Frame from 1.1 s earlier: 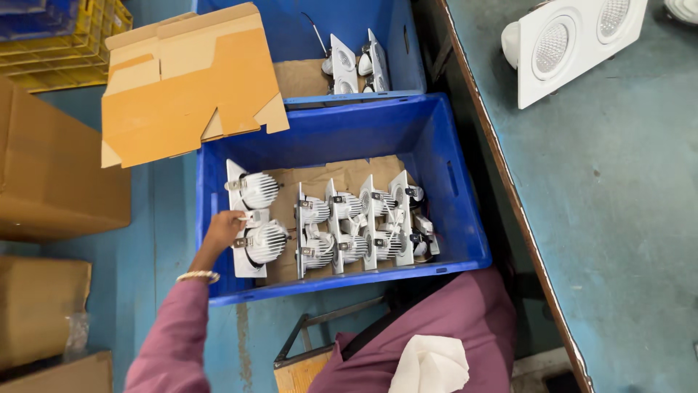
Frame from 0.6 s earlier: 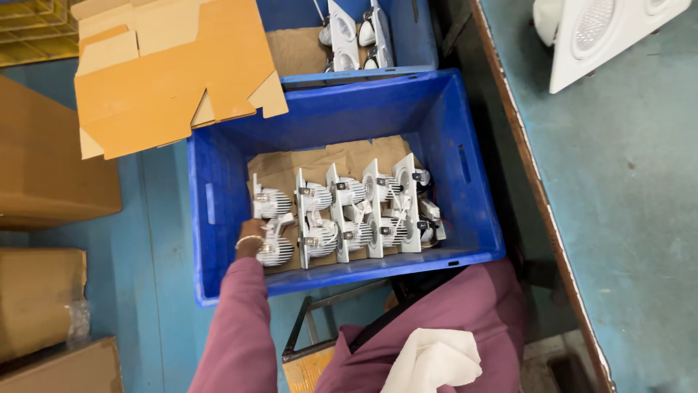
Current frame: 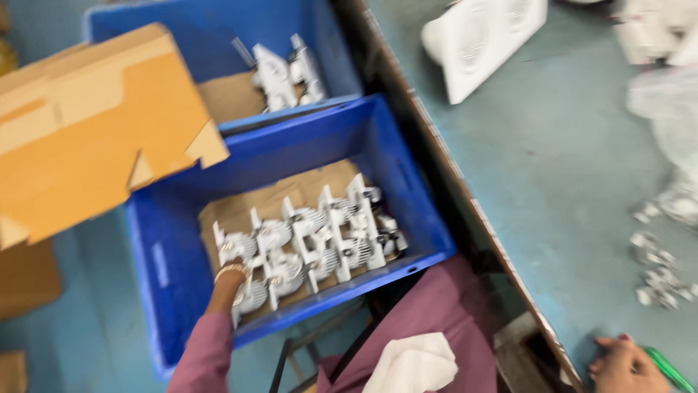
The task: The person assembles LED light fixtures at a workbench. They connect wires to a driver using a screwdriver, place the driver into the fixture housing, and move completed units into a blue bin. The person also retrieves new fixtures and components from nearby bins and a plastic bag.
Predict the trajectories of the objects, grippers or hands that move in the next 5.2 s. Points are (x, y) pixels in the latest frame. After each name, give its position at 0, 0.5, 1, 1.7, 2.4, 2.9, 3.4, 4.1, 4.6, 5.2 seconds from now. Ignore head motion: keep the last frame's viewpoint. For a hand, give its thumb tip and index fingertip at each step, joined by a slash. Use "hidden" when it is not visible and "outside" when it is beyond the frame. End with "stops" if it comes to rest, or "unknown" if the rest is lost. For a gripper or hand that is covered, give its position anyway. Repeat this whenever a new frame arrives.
white twin LED fixture with finned heat sinks: (239, 273) (254, 272) hidden hidden hidden hidden hidden hidden hidden hidden
white twin LED fixture with black rings: (487, 35) (487, 35) (490, 27) (529, 137) (528, 188) (520, 193) stops
white LED driver with wires: hidden (632, 41) (632, 41) (632, 41) (632, 41) (632, 41) (630, 31) (685, 60) (648, 306) (575, 330)
white LED driver with wires: hidden (652, 35) (652, 35) (652, 35) (652, 35) (652, 35) (648, 22) outside (693, 290) outside
left hand: (252, 262)/(250, 257) (331, 164)/(331, 168) (468, 29)/(443, 23) (505, 200)/(513, 202) (508, 268)/(504, 249) (477, 89)/(467, 101) (482, 93)/(470, 105) (477, 91)/(467, 102) (559, 125)/(561, 128) (587, 278)/(587, 271)
right hand: (623, 330)/(600, 338) (604, 333)/(586, 337) (596, 329)/(581, 332) (597, 331)/(581, 334) (581, 325)/(565, 329) (646, 147)/(644, 145) (601, 36)/(659, 13) (668, 75)/(687, 62) (647, 327)/(675, 301) (573, 352)/(597, 328)

